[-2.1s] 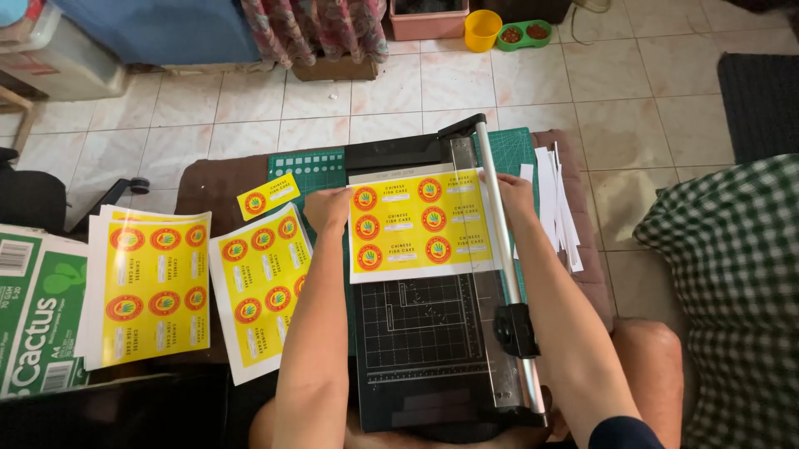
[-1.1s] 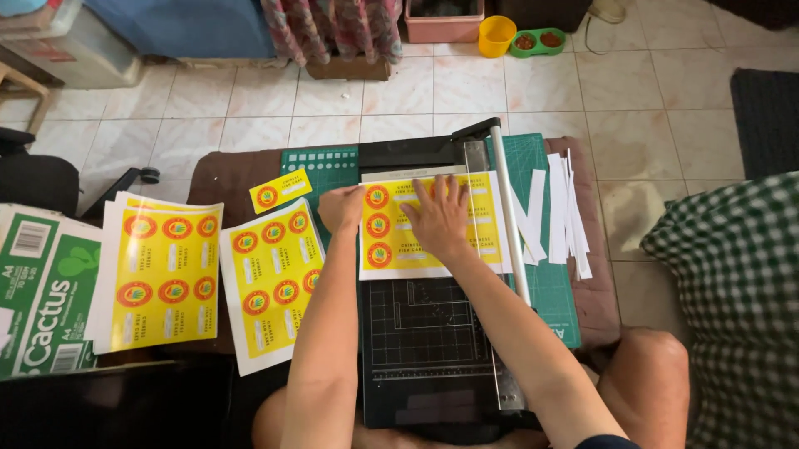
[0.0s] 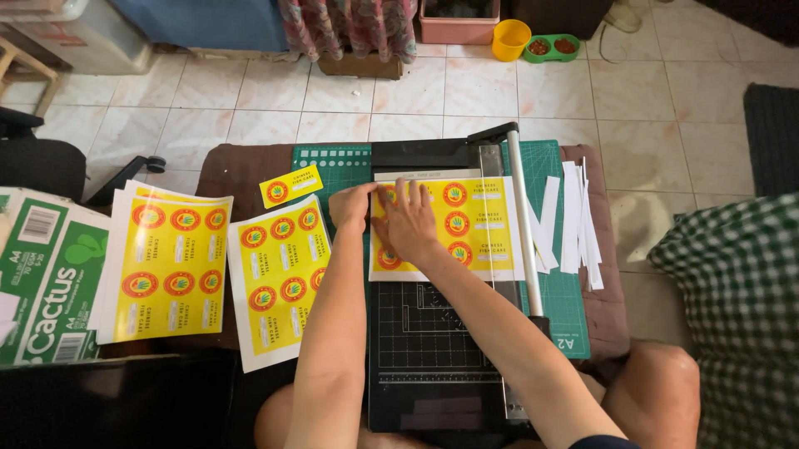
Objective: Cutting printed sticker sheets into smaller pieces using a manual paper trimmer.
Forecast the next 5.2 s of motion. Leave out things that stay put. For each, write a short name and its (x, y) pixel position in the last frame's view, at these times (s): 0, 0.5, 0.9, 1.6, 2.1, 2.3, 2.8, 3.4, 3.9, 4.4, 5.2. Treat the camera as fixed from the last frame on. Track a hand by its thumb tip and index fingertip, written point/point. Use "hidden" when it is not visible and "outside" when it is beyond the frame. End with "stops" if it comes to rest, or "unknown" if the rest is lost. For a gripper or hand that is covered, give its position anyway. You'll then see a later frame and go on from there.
left hand: (381, 183)/(368, 188) (371, 232)/(370, 217) (373, 276)/(367, 257) (372, 278)/(368, 264) (371, 275)/(365, 263) (370, 275)/(365, 263) (365, 277)/(363, 261) (496, 268)/(499, 230) (505, 218)/(498, 187) (507, 215)/(500, 183) (506, 215)/(504, 185)
right hand: (370, 219)/(378, 190) (371, 220)/(378, 193) (370, 220)/(375, 194) (370, 223)/(379, 190) (371, 217)/(382, 186) (371, 217)/(381, 185) (370, 218)/(381, 186) (372, 224)/(379, 202) (386, 216)/(389, 199) (519, 180)/(521, 176) (524, 276)/(526, 263)

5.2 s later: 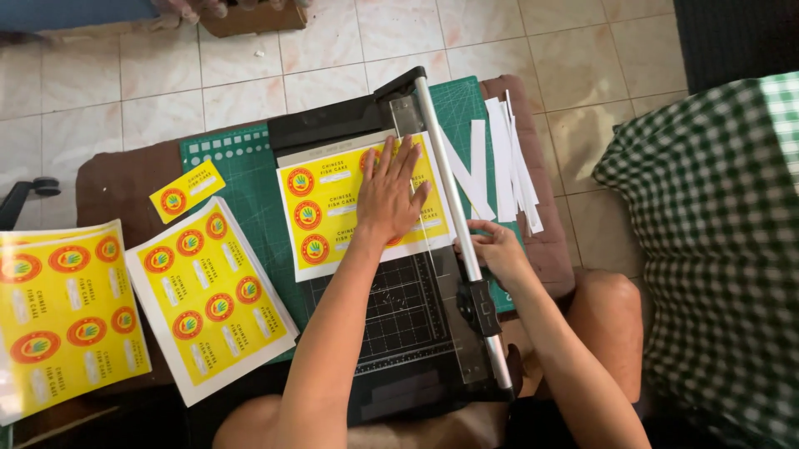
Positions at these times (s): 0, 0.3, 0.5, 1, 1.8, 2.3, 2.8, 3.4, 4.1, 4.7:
black trimmer blade slider: (478, 308) (478, 308) (478, 308) (478, 308) (478, 308) (478, 308) (478, 308) (478, 308) (460, 250) (435, 169)
right hand: (462, 242)/(463, 225) (463, 239)/(461, 228) (455, 233)/(457, 218) (454, 234)/(455, 224) (453, 236)/(456, 224) (451, 234)/(454, 225) (468, 245)/(464, 238) (506, 316)/(491, 311) (454, 265)/(480, 257) (431, 170)/(453, 176)

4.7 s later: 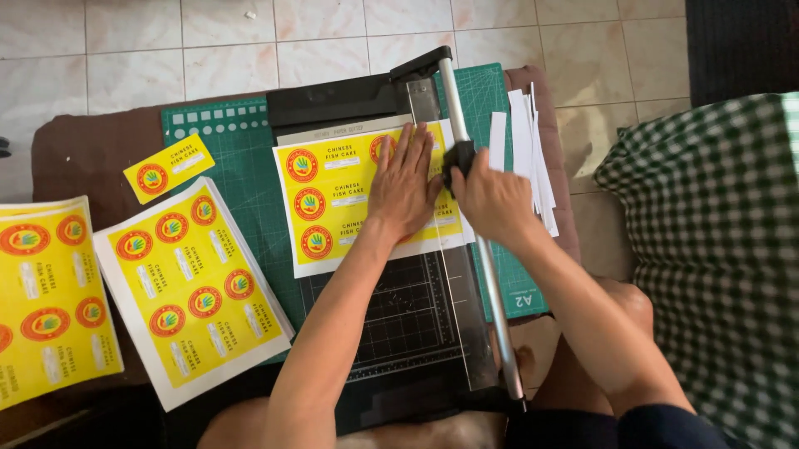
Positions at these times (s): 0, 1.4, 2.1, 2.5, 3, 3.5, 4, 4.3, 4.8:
yellow sticker sheet: (372, 197) (375, 195) (363, 193) (363, 191) (307, 221) (294, 298) (348, 350) (335, 362) (301, 341)
black trimmer blade slider: (459, 165) (433, 93) stops
white paper offcut strip: hidden (486, 178) (521, 182) (521, 182) hidden hidden hidden hidden hidden
left hand: (444, 176)/(434, 137) (453, 176)/(430, 126) (304, 218)/(278, 218) (305, 226)/(291, 230) (248, 269)/(233, 268) (219, 369)/(212, 355) (230, 416)/(233, 400) (217, 421)/(222, 393) (277, 408)/(268, 377)
right hand: (457, 166)/(476, 174) (479, 164)/(494, 136) (526, 239)/(520, 227) (546, 342)/(523, 328) (512, 353)/(523, 314) (483, 303)/(493, 267) (458, 330)/(470, 256) (393, 402)/(385, 375) (348, 417)/(343, 383)

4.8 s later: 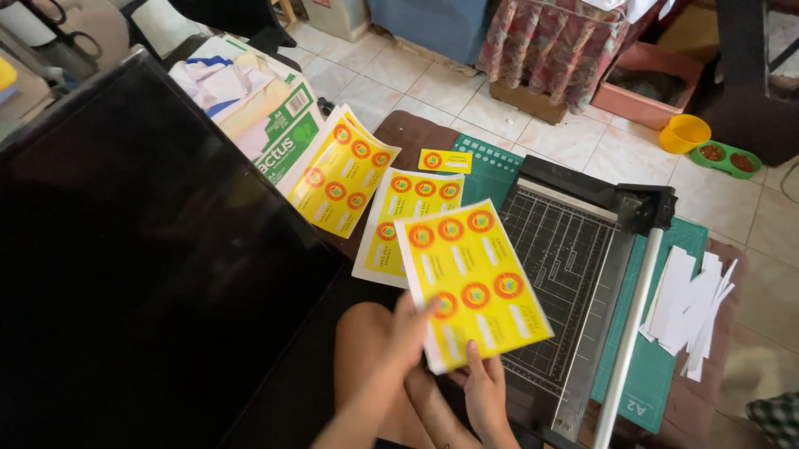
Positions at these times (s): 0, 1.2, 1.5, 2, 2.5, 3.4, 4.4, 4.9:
yellow sticker sheet: (469, 282) (421, 223) stops
thick stack of yellow sticker sheets: (340, 173) (340, 173) (340, 173) (340, 173) (349, 160) (470, 347) (474, 345) (443, 326)
thin bunch of yellow sticker sheets: (345, 176) (345, 176) (345, 176) (345, 175) (353, 163) (479, 355) (493, 357) (504, 361)
left hand: (443, 299)/(439, 285) (467, 238)/(444, 217) (354, 183)/(345, 150) (347, 146)/(340, 99) (342, 112)/(331, 107) (457, 297)/(449, 296) (437, 305)/(432, 294) (443, 321)/(438, 305)
right hand: (472, 344)/(474, 328) (477, 357)/(470, 345) (478, 359)/(470, 351) (475, 363)/(467, 357) (476, 361)/(469, 357) (508, 365)/(515, 355) (532, 365)/(541, 352) (553, 370)/(561, 357)

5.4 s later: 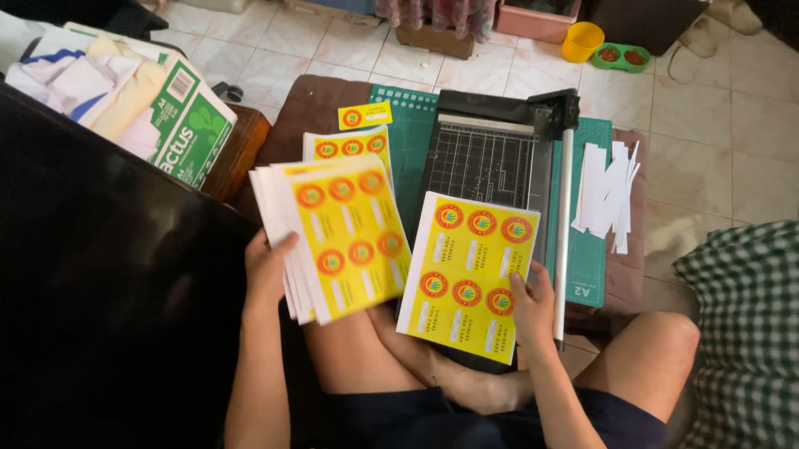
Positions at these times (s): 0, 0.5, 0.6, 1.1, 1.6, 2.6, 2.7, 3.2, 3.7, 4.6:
thick stack of yellow sticker sheets: (333, 237) (342, 186) (339, 179) (335, 161) (330, 179) stops
thin bunch of yellow sticker sheets: (471, 276) (467, 278) (465, 278) (465, 280) (470, 242) (452, 193) (456, 181) (482, 177) (483, 172) (476, 188)
left hand: (306, 233)/(291, 221) (314, 180)/(296, 175) (308, 175)/(292, 172) (327, 182)/(303, 190) (425, 216)/(404, 190) (437, 183)/(421, 179) (441, 172)/(427, 171) (400, 151)/(419, 149) (417, 159)/(427, 159) (419, 142)/(457, 159)
right hand: (514, 275)/(519, 262) (510, 275)/(513, 262) (508, 274)/(511, 262) (506, 274)/(509, 261) (515, 241)/(512, 228) (513, 215)/(519, 216) (524, 207)/(525, 208) (556, 197)/(545, 202) (554, 197)/(540, 200) (522, 207)/(513, 213)

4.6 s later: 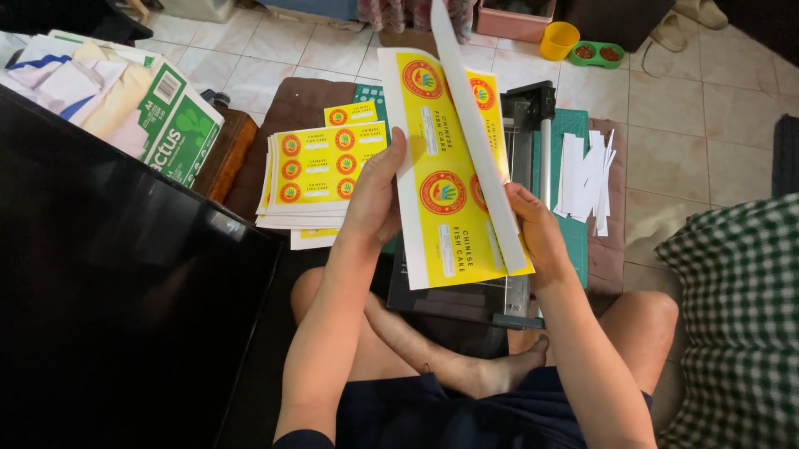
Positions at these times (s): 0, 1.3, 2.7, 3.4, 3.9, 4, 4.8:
black trimmer blade slider: (534, 105) (534, 105) (534, 105) (534, 105) (533, 106) (536, 118) (537, 268)
thin bunch of yellow sticker sheets: (456, 168) (463, 215) (467, 242) (447, 223) (453, 184) stops
left hand: (398, 121)/(436, 140) (448, 219)/(430, 210) (465, 248)/(453, 250) (454, 220)/(423, 226) (457, 182)/(427, 189) (456, 182)/(429, 188) (460, 180)/(425, 180)
right hand: (501, 188)/(493, 194) (488, 210)/(498, 206) (485, 220)/(490, 234) (489, 202)/(491, 204) (540, 115)/(548, 116) (541, 127)/(549, 126) (532, 283)/(547, 271)

